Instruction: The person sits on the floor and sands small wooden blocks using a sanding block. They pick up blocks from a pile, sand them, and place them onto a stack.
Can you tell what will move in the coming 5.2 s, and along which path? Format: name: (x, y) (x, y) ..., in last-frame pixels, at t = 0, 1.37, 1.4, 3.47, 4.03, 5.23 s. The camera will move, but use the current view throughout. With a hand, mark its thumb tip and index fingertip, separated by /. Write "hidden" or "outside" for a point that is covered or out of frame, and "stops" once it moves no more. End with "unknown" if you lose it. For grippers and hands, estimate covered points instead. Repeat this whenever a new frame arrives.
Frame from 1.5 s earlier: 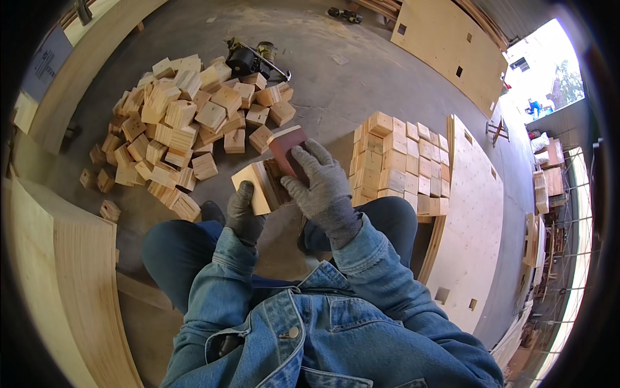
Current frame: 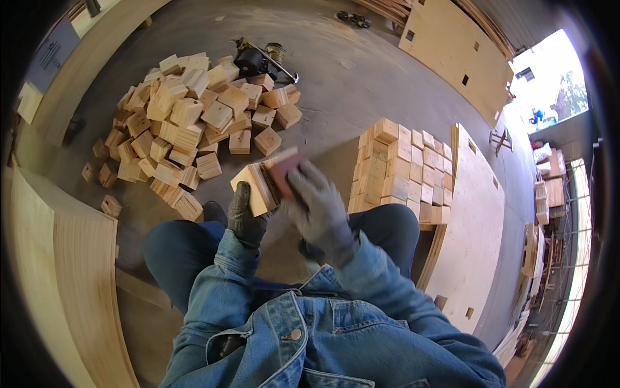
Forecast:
layered wooden block: (259, 187) (284, 213) (284, 212) (260, 187) stops
red-brown sanding block: (289, 177) (301, 181) (299, 177) (283, 170) (290, 181) (300, 197)
left hand: (237, 185)/(259, 172) (264, 202)/(277, 192) (263, 202)/(277, 192) (237, 182)/(262, 169) stops
right hand: (289, 203)/(297, 174) (304, 183)/(302, 165) (302, 179)/(301, 163) (283, 191)/(291, 162) (288, 204)/(298, 175) (294, 224)/(303, 192)

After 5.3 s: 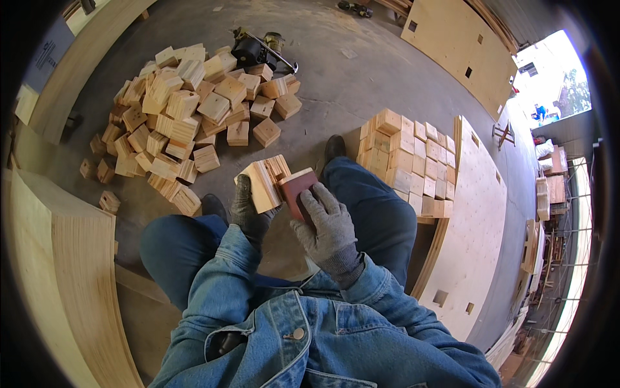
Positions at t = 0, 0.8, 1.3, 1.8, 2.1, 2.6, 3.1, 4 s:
layered wooden block: (264, 182) (269, 189) (263, 184) (263, 181) (262, 189) (270, 193) (275, 190) (252, 178)
red-brown sanding block: (301, 195) (284, 143) (287, 167) (289, 180) (282, 157) (289, 141) (289, 138) (310, 189)
left hand: (236, 176)/(261, 165) (247, 178)/(269, 170) (240, 178)/(264, 165) (239, 178)/(264, 167) (242, 180)/(264, 169) (250, 181)/(270, 173) (252, 179)/(273, 174) (216, 176)/(247, 159)
right hand: (296, 224)/(306, 191) (282, 173)/(290, 142) (287, 194)/(293, 164) (287, 205)/(294, 173) (281, 182)/(290, 153) (285, 164)/(295, 139) (284, 160)/(292, 135) (308, 217)/(322, 187)

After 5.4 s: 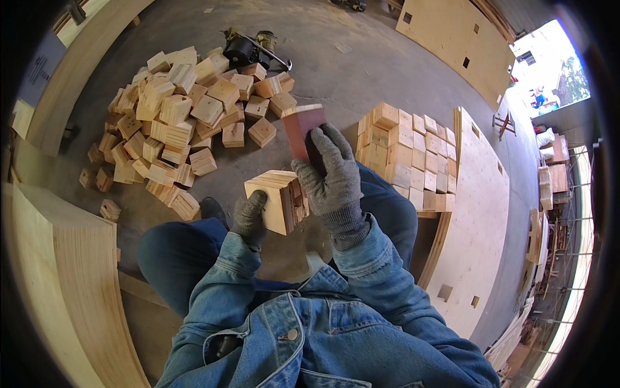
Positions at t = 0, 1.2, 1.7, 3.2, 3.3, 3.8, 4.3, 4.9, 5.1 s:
layered wooden block: (277, 200) (281, 198) (269, 192) (259, 194) (272, 191) (270, 192) (270, 193) (274, 194) (268, 189)
red-brown sanding block: (307, 136) (312, 204) (302, 203) (281, 172) (289, 150) (289, 157) (280, 159) (286, 154) (285, 209)
left hand: (256, 193)/(268, 183) (267, 199)/(273, 182) (243, 186)/(263, 176) (239, 183)/(265, 172) (245, 183)/(270, 172) (246, 182)/(270, 174) (247, 182)/(272, 173) (255, 184)/(274, 178) (246, 181)/(267, 172)
right hand: (297, 166)/(314, 134) (322, 198)/(309, 192) (312, 198)/(301, 192) (289, 196)/(295, 167) (289, 173)/(298, 147) (290, 181)/(299, 154) (283, 184)/(288, 157) (288, 176)/(294, 150) (291, 231)/(293, 203)

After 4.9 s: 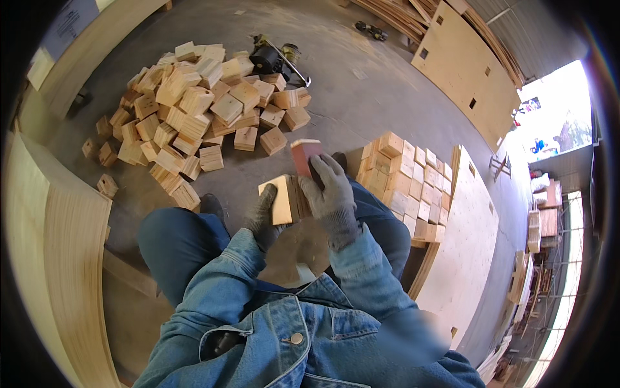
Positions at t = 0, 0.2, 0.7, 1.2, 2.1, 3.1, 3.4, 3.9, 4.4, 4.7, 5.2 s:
layered wooden block: (285, 199) (281, 193) (280, 194) (282, 199) (279, 196) (279, 195) (280, 201) (281, 203) (271, 201) (262, 189) (265, 190)
red-brown sanding block: (308, 163) (300, 213) (298, 201) (301, 185) (290, 164) (293, 186) (305, 185) (312, 176) (306, 164) (295, 196) (299, 196)
left hand: (270, 186)/(287, 185) (262, 181)/(282, 177) (263, 183)/(282, 182) (263, 183)/(283, 180) (262, 183)/(284, 180) (257, 182)/(284, 177) (257, 183)/(283, 180) (255, 183)/(281, 180) (249, 183)/(279, 181) (245, 178)/(271, 178) (251, 177)/(276, 177)
right hand: (306, 183)/(316, 161) (301, 234)/(308, 208) (298, 222)/(306, 195) (297, 212)/(306, 185) (291, 192)/(297, 163) (295, 216)/(302, 188) (302, 211)/(311, 184) (306, 199)/(318, 175) (301, 189)/(314, 167) (292, 221)/(301, 196) (296, 218)/(309, 195)

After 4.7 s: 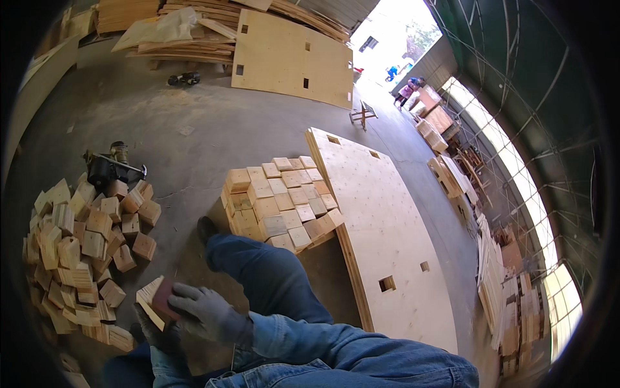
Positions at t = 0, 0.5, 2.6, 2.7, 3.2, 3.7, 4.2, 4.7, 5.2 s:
layered wooden block: (155, 302) (156, 302) (169, 301) (170, 301) (170, 303) (167, 304) (171, 304) (173, 303) (175, 300)
red-brown sanding block: (169, 299) (173, 295) (177, 312) (178, 312) (183, 307) (176, 303) (166, 287) (158, 276) (158, 271)
left hand: (137, 302)/(155, 287) (138, 299)/(156, 285) (148, 299)/(162, 289) stops
right hand: (182, 319)/(173, 296) (185, 315)/(180, 289) (190, 323)/(178, 300) (194, 330)/(182, 308) (195, 324)/(184, 301) (189, 322)/(178, 299) (177, 307)/(167, 282) (167, 295)/(159, 270) (165, 287)/(159, 262)

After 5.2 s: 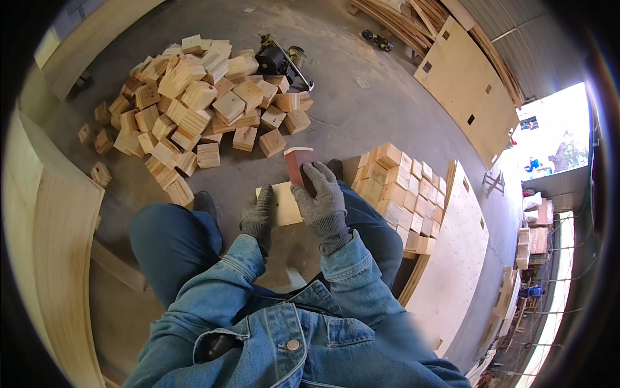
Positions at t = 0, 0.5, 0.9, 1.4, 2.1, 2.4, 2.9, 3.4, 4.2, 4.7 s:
layered wooden block: (281, 204) (278, 202) (276, 202) (272, 199) (273, 198) (286, 199) (274, 198) (277, 198) (301, 207) (274, 193)
red-brown sanding block: (301, 172) (299, 185) (303, 222) (298, 216) (299, 220) (312, 165) (293, 192) (314, 190) (320, 202) (315, 207)
left hand: (263, 186)/(268, 192) (259, 186)/(270, 192) (256, 186)/(264, 191) (252, 185)/(261, 186) (252, 183)/(263, 188) (253, 183)/(285, 187) (246, 185)/(270, 187) (253, 184)/(274, 189) (287, 216)/(290, 185) (233, 177)/(259, 175)
right hand: (296, 188)/(309, 166) (298, 197)/(309, 175) (301, 233)/(313, 212) (296, 232)/(309, 207) (298, 235)/(310, 210) (310, 174)/(322, 156) (297, 200)/(304, 180) (314, 193)/(321, 181) (334, 204)/(321, 197) (330, 208)/(311, 195)

